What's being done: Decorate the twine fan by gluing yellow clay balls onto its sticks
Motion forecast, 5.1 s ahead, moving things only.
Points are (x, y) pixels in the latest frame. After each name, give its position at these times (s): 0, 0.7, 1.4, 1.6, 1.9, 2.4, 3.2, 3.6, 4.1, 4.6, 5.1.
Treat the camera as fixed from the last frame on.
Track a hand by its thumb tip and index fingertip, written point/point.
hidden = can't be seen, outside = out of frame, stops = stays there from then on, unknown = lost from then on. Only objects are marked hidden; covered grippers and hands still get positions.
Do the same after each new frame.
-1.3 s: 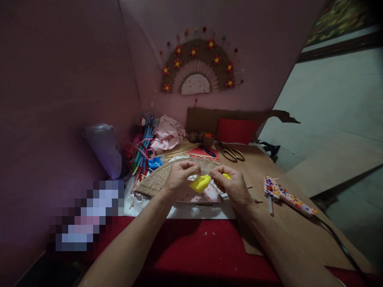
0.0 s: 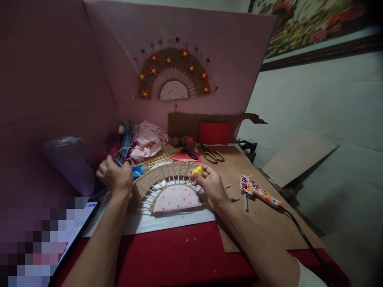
yellow clay in plastic wrap: (151, 184) (125, 181) stops
yellow clay lump: (197, 171) (176, 179) (171, 175) (172, 176) (170, 180) (175, 185) (173, 178) (175, 180) (175, 184) (176, 177) (174, 182)
right hand: (192, 173)/(196, 167) (189, 181)/(185, 173) (208, 165)/(206, 164) (209, 165)/(208, 164) (200, 170)/(197, 170) (197, 173)/(194, 172) (198, 170)/(197, 182) (193, 174)/(191, 175) (193, 173)/(191, 181) (194, 173)/(194, 185) (188, 180)/(190, 182)

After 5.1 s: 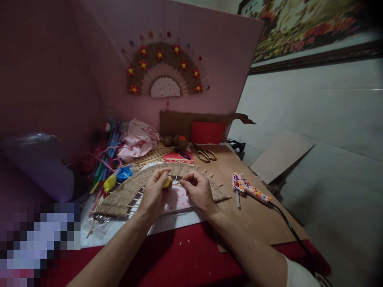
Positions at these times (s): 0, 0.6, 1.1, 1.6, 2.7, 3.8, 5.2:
yellow clay lump: (166, 183) (163, 176) (161, 175) (156, 174) (179, 188) (178, 187) (184, 189)
left hand: (172, 171)/(172, 172) (173, 173)/(171, 171) (165, 169)/(162, 166) (169, 168)/(168, 171) (182, 185)/(182, 184) (181, 184)/(183, 176) (192, 188)/(188, 184)
right hand: (180, 179)/(183, 182) (186, 173)/(187, 187) (194, 168)/(195, 182) (199, 165)/(201, 167) (191, 180)/(191, 179) (184, 187)/(182, 183) (192, 192)/(189, 192)

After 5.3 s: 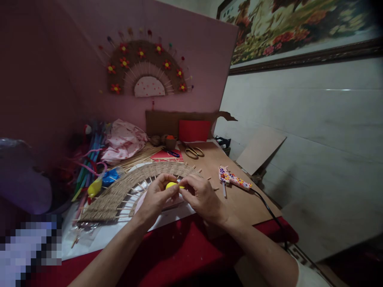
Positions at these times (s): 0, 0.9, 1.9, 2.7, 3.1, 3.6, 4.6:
yellow clay lump: (172, 186) (162, 186) (167, 198) (166, 197) (164, 200) (164, 199) (159, 196)
small yellow clay ball: hidden (205, 170) hidden (177, 182) hidden hidden hidden
left hand: (181, 185)/(176, 182) (176, 179)/(170, 188) (176, 180)/(176, 195) (176, 179)/(175, 192) (176, 181)/(174, 192) (174, 180)/(172, 191) (166, 174)/(166, 188)
right hand: (183, 189)/(179, 190) (206, 166)/(205, 169) (172, 188)/(169, 185) (175, 182)/(172, 182) (173, 184)/(171, 180) (172, 184)/(170, 182) (166, 180)/(164, 177)

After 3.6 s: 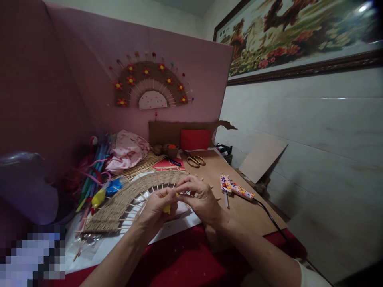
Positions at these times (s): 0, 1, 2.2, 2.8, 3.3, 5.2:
yellow clay lump: (166, 209) (162, 206) (162, 207) (160, 207) (158, 205) (149, 106)
twine fan decorated with flowers: (150, 84) (150, 84) (150, 84) (150, 84) (150, 84) (149, 69)
left hand: (176, 190)/(174, 201) (169, 184)/(169, 198) (173, 187)/(168, 201) (171, 185)/(167, 200) (168, 184)/(166, 197) (148, 94)/(148, 93)
right hand: (174, 195)/(172, 192) (169, 190)/(167, 187) (169, 193)/(170, 189) (168, 192)/(168, 188) (163, 191)/(164, 188) unknown

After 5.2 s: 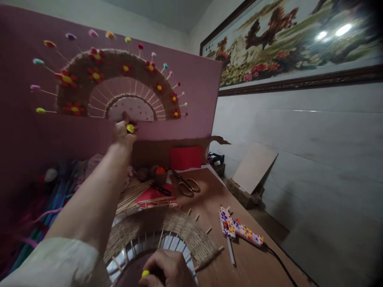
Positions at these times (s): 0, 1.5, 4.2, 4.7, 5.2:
yellow clay lump: (130, 128) (130, 165) hidden hidden hidden
small yellow clay ball: hidden (144, 272) (152, 284) stops
twine fan decorated with flowers: (127, 86) (150, 138) hidden hidden hidden
left hand: (129, 114)/(128, 114) (140, 149)/(134, 150) unknown

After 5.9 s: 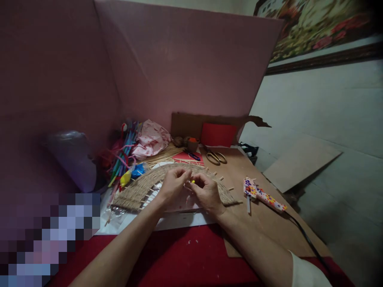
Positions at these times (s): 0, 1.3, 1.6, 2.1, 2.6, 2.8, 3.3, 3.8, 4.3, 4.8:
yellow clay lump: hidden (178, 193) (178, 193) (177, 192) (177, 192) (178, 192) (179, 192) (185, 179) stops
left hand: (194, 170)/(191, 179) (191, 174)/(190, 185) (193, 173)/(191, 183) (192, 174)/(187, 183) (193, 175)/(190, 184) (193, 174)/(190, 185) (194, 174)/(190, 184) (187, 177)/(187, 171) (188, 172)/(186, 172) (191, 173)/(187, 174)
right hand: (189, 182)/(190, 183) (192, 178)/(191, 178) (191, 180)/(190, 178) (191, 181)/(189, 178) (189, 182)/(190, 178) (190, 181)/(191, 180) (192, 179)/(192, 178) (194, 178)/(193, 176) (190, 180)/(189, 173) (191, 179)/(190, 179)

